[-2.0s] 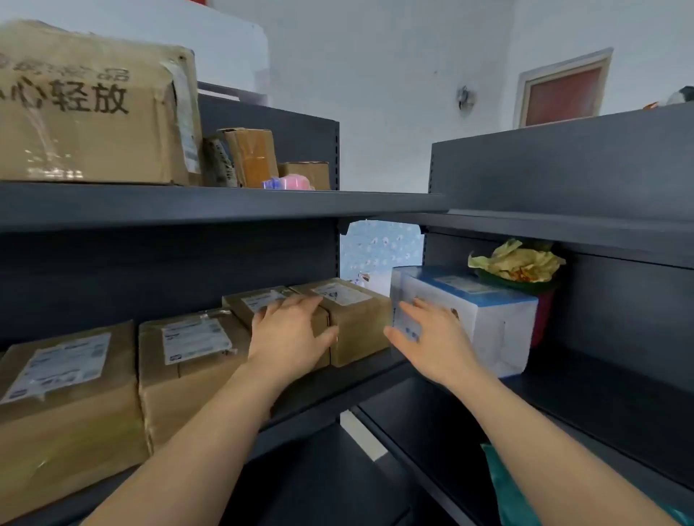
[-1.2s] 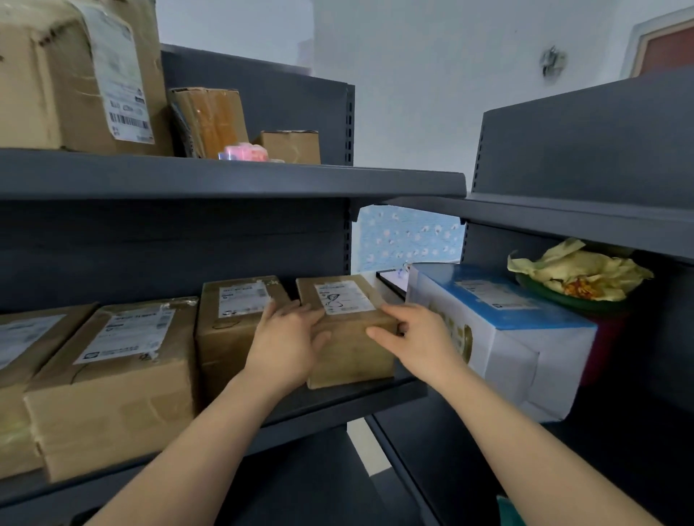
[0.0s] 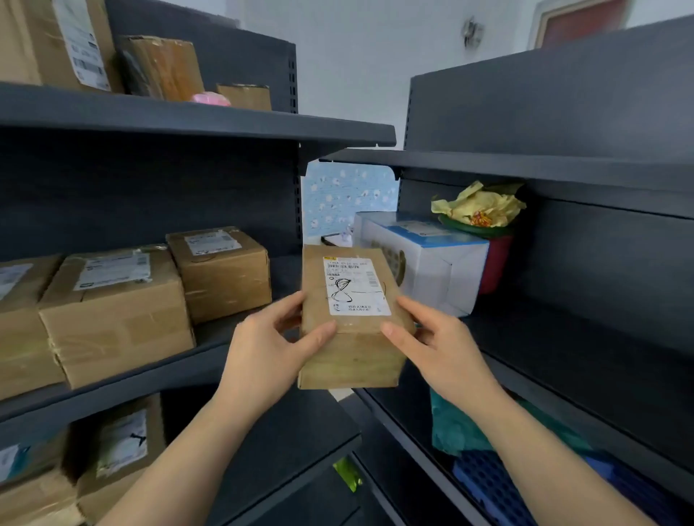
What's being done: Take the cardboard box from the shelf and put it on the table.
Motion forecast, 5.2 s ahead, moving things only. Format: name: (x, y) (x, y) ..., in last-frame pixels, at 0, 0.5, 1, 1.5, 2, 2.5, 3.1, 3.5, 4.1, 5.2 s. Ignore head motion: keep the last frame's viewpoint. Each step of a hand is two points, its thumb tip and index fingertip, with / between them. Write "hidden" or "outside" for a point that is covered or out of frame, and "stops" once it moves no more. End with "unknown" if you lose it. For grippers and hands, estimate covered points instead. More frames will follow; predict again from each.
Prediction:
small cardboard box with scribbled white label: (351, 314) outside hidden hidden hidden hidden hidden hidden hidden hidden
left hand: (336, 327)/(312, 282) outside/(433, 480) unknown
right hand: (384, 325)/(396, 289) outside unknown

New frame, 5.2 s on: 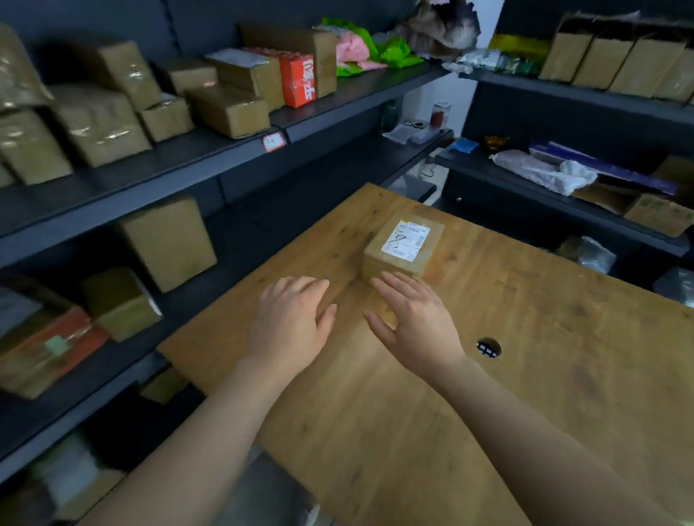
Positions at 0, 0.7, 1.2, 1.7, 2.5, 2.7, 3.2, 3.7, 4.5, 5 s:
left hand: (336, 300)/(328, 276) outside unknown
right hand: (367, 313)/(376, 285) outside unknown

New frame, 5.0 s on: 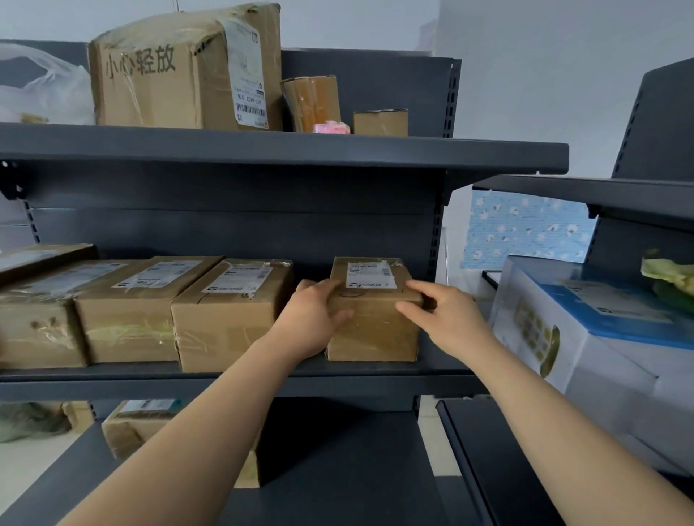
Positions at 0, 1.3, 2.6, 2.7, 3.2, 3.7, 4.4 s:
left hand: (354, 309)/(342, 274) outside unknown

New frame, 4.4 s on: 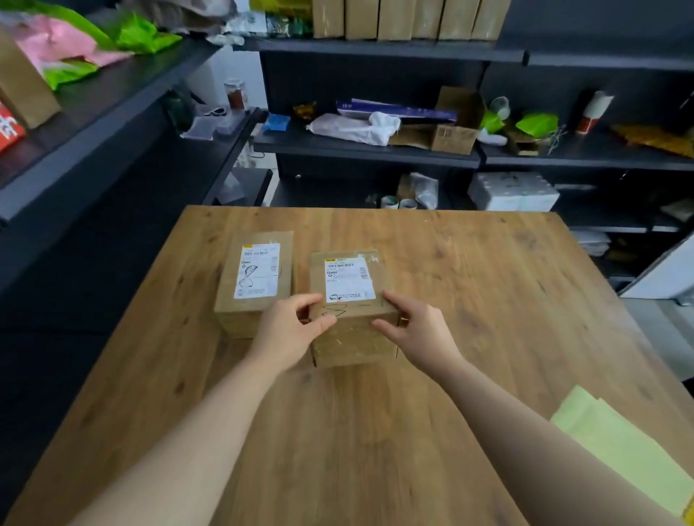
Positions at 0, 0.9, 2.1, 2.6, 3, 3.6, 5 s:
small cardboard box with white label and handwriting: (351, 306) (345, 276) (337, 315) stops
left hand: (336, 320)/(323, 293) (329, 300)/(320, 279) unknown
right hand: (374, 323)/(382, 292) (361, 309)/(365, 278) unknown

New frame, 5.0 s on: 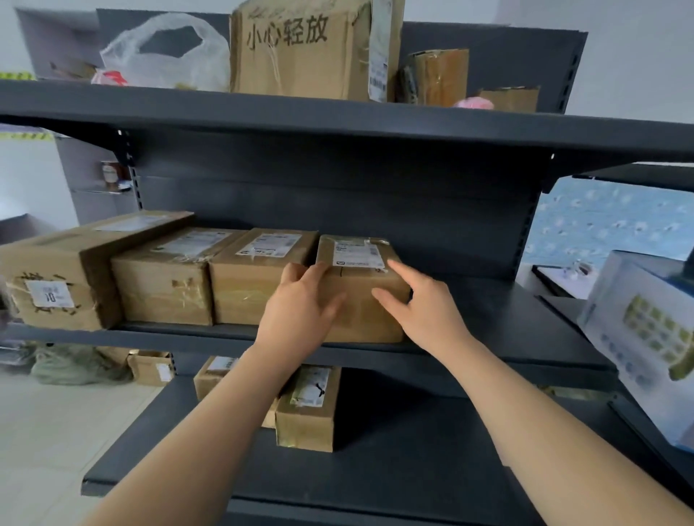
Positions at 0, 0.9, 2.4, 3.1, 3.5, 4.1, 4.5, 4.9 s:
taped cardboard box with white label: (360, 286) (414, 289) hidden hidden hidden hidden hidden hidden
left hand: (344, 292)/(326, 256) (394, 306)/(383, 258) unknown
right hand: (372, 290)/(387, 258) (434, 308)/(458, 267) unknown

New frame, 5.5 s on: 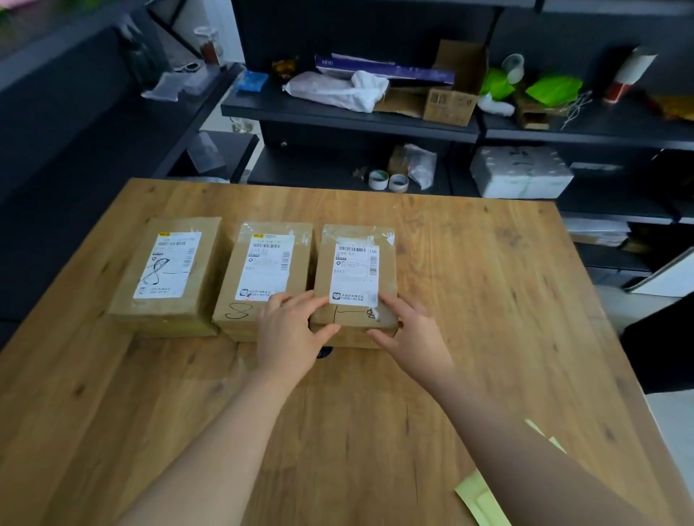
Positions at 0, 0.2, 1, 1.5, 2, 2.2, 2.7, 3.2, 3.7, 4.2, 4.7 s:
taped cardboard box with white label: (356, 283) (355, 286) (364, 430) hidden hidden hidden hidden hidden hidden hidden hidden
left hand: (341, 320)/(327, 289) (336, 317)/(324, 289) outside unknown
right hand: (369, 331)/(377, 289) (369, 325)/(379, 287) outside unknown

